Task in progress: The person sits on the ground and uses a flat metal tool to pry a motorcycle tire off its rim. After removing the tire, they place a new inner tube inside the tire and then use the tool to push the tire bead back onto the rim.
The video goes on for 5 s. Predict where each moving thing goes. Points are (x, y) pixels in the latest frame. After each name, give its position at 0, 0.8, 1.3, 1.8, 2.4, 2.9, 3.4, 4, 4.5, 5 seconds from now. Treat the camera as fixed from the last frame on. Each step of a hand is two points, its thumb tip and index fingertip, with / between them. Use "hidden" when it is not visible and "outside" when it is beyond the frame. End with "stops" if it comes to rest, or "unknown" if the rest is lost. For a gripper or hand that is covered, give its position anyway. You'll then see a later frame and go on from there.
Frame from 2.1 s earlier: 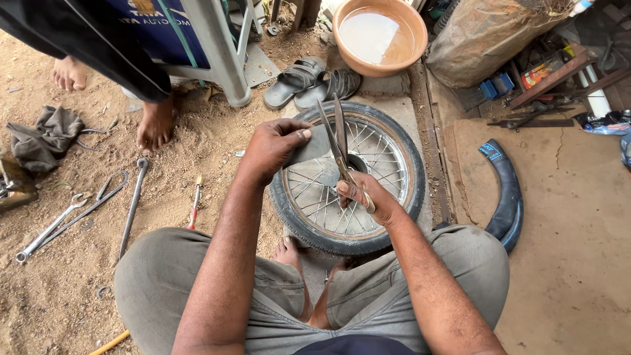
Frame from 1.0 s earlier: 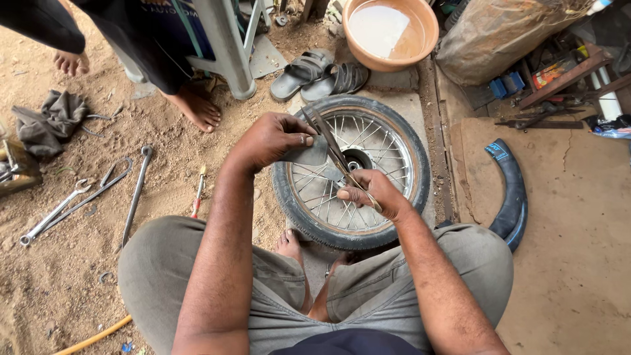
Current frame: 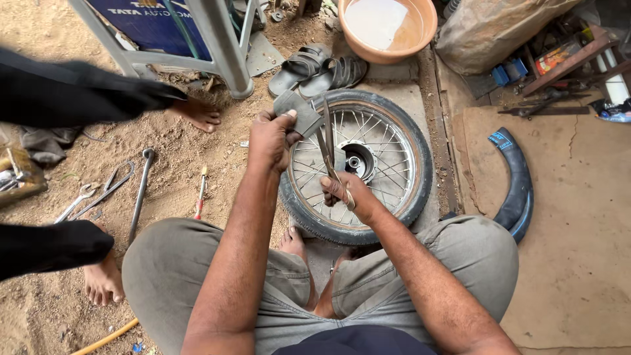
large metal scissors with brass handles: (330, 166) (335, 158) (333, 163) (347, 152) (386, 136) (460, 186) (435, 151) stops
grey rubber patch: (298, 112) (299, 117) (301, 112) (325, 129) (292, 124) (297, 135) (302, 145) (312, 140) (334, 156) (459, 189)
grey rubber patch: (338, 160) (338, 160) (338, 160) (338, 160) (338, 160) (338, 160) (338, 160) (333, 157) (341, 146) (456, 175)
left hand: (294, 111)/(287, 106) (296, 117)/(286, 110) (302, 115)/(290, 110) (326, 136)/(311, 132) (294, 131)/(276, 119) (296, 138)/(288, 133) (300, 144)/(295, 142) (310, 140)/(307, 140) (334, 158)/(332, 157) (299, 145)/(280, 135)
right hand: (324, 179)/(326, 192) (321, 178)/(333, 188) (328, 178)/(324, 191) (336, 167)/(328, 183) (364, 151)/(358, 162) (450, 182)/(453, 187) (380, 153)/(385, 158) (329, 165)/(348, 168) (348, 150)/(352, 148) (467, 171)/(465, 160)

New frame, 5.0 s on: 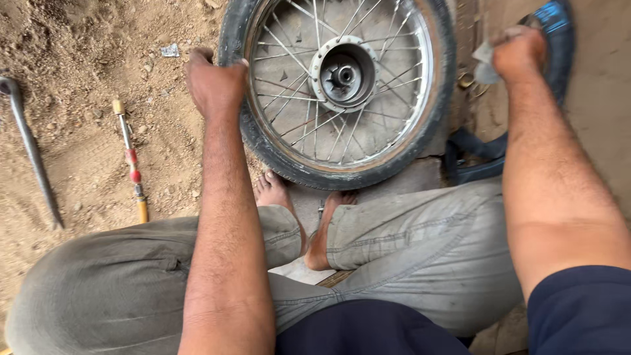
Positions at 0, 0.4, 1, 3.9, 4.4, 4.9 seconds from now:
spoked motorcycle wheel with tire: (340, 75) (336, 65) (345, 13) (246, 34) (290, 43) (252, 96)
left hand: (246, 68)/(209, 55) (252, 73)/(192, 51) (245, 81)/(192, 63) (206, 101)/(192, 106) (198, 105)/(189, 91) (71, 133)/(145, 34)
right hand: (499, 43)/(498, 23) (429, 60)/(459, 54) unknown

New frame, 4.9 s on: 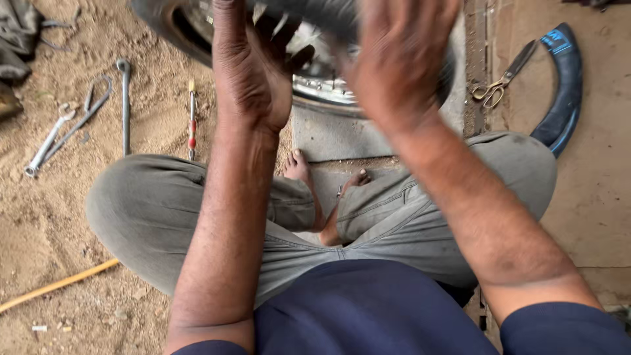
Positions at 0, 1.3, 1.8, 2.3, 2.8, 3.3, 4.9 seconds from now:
spoked motorcycle wheel with tire: (306, 44) (287, 41) outside outside outside (305, 61) outside
left hand: outside (192, 99)/(218, 53) (231, 97)/(260, 71) (234, 100)/(262, 74) (116, 20)/(143, 24) (313, 24)/(264, 21) (266, 5)/outside
right hand: (333, 29)/outside (344, 10)/(340, 25) outside outside outside (349, 71)/(342, 72) outside

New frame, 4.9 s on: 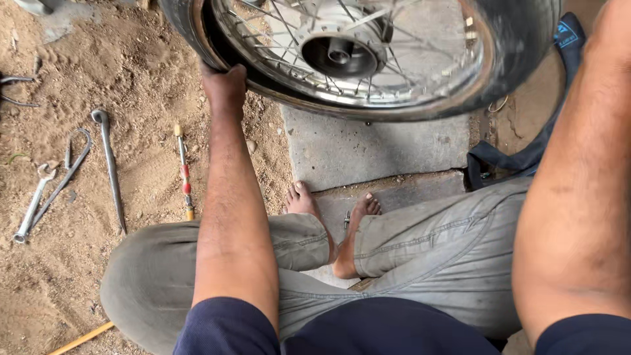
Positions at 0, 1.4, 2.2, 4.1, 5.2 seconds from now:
grey rubber patch: hidden hidden (473, 180) hidden (438, 126)
spoked motorcycle wheel with tire: (341, 41) (361, 88) (351, 83) (347, 121) (347, 121)
black inner tube with blue stripe: (547, 133) (547, 133) (547, 133) (364, 115) (342, 145)
left hand: (241, 71)/(208, 44) (287, 106)/(261, 103) (282, 100)/(252, 102) (260, 119)/(243, 126) (396, 140)/(393, 130)
right hand: (538, 3)/outside (474, 45)/(476, 65) (475, 173)/(483, 152) (444, 28)/outside (454, 131)/(462, 116)

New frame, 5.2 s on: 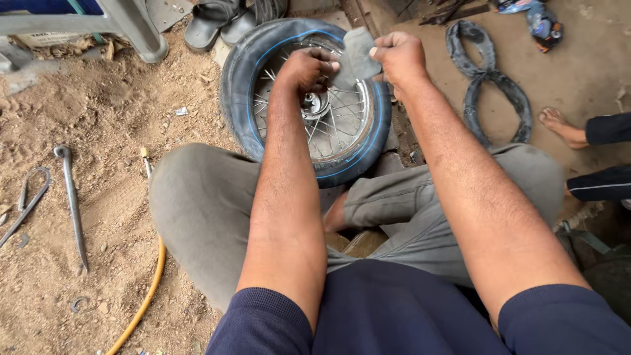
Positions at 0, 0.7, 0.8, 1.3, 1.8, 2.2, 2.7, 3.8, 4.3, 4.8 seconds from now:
grey rubber patch: (344, 74) (298, 90) (295, 105) (329, 109) stops
grey rubber patch: (361, 53) (364, 107) (360, 110) (358, 108) (388, 128) (401, 128) hidden (316, 176) (311, 163) (306, 162)
black inner tube with blue stripe: (308, 102) (308, 102) (308, 102) (308, 102) (322, 93) (329, 97) (318, 108) (319, 105) (315, 106) (313, 103)
left hand: (337, 66)/(334, 63) (292, 94)/(285, 90) (287, 107)/(280, 104) (275, 101)/(267, 91) (249, 72)/(232, 57) (240, 69)/(232, 61) (232, 83)/(220, 78) (228, 96)/(223, 94) (255, 109)/(251, 105) (279, 156)/(281, 150)
right hand: (371, 52)/(373, 44) (374, 109)/(374, 101) (369, 111)/(370, 104) (368, 110)/(368, 104) (379, 114)/(396, 117) (393, 112)/(398, 117) (373, 104)/(380, 107) (299, 172)/(302, 168) (298, 156)/(298, 150) (293, 156)/(292, 151)

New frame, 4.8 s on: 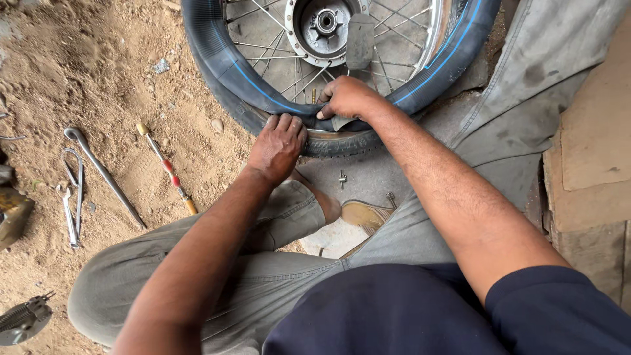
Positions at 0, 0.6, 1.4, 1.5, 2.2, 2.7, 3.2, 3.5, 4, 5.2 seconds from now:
grey rubber patch: (342, 121) (341, 127) (353, 113) (352, 104) (327, 120) (345, 108) (298, 104) (293, 121) (375, 143) (392, 137)
black inner tube with blue stripe: (338, 25) (345, 27) (351, 30) (347, 31) (353, 39) (355, 37) (354, 42) (354, 41) (350, 41) (359, 36)
left hand: (297, 144)/(299, 130) (292, 134)/(294, 126) (312, 163)/(313, 136) (319, 167)/(316, 135) (299, 134)/(294, 104) (265, 103)/(250, 68) (252, 90)/(188, 60) (247, 88)/(186, 58) (277, 114)/(279, 112) (254, 99)/(246, 89)
right hand: (323, 119)/(323, 106) (320, 133)/(328, 124) (331, 102)/(340, 104) (340, 93)/(339, 97) (329, 112)/(326, 105) (329, 84)/(330, 94) (272, 89)/(281, 90) (269, 112)/(270, 109) (350, 128)/(350, 123) (365, 119)/(363, 106)

